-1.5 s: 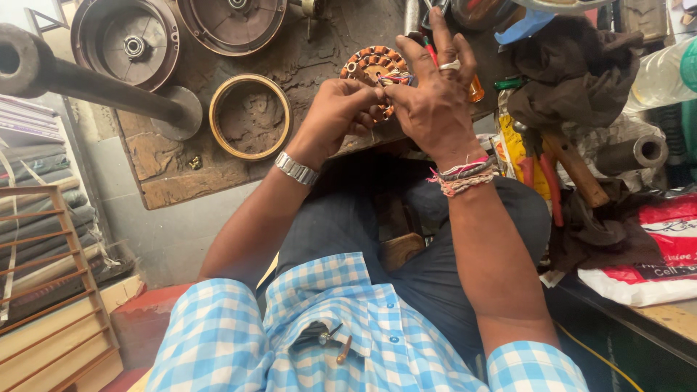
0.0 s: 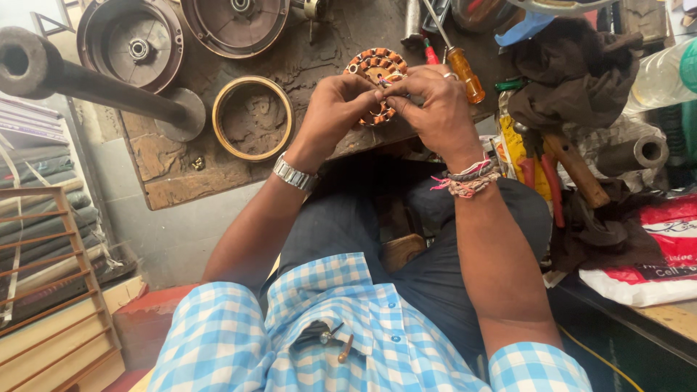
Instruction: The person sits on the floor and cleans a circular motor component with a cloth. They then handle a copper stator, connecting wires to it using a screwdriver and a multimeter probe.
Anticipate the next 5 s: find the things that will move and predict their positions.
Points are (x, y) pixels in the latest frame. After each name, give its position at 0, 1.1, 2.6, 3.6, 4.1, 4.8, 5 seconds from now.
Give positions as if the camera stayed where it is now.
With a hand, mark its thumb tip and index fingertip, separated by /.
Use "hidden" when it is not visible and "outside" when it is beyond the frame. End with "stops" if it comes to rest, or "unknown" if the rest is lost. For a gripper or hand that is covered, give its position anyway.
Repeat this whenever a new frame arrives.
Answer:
left hand: (379, 94)/(379, 100) (368, 89)/(375, 96) (373, 102)/(377, 111) (377, 112)/(373, 110) (367, 97)/(376, 114) (367, 121)/(359, 117) (366, 119)/(363, 112)

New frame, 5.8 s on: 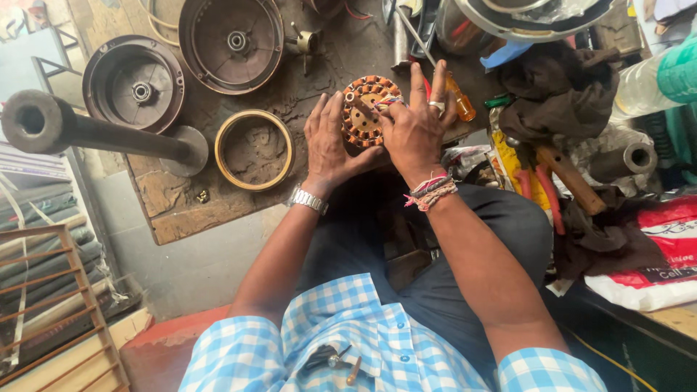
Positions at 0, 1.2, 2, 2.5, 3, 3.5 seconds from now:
left hand: (379, 150)/(337, 94) (380, 149)/(340, 99) (361, 132)/(368, 133) (361, 136)/(363, 130) (380, 156)/(336, 90) (384, 148)/(345, 89)
right hand: (379, 119)/(389, 115) (387, 120)/(391, 116) (381, 116)/(377, 114) (370, 127)/(371, 118) (374, 115)/(386, 113) (378, 113)/(385, 108)

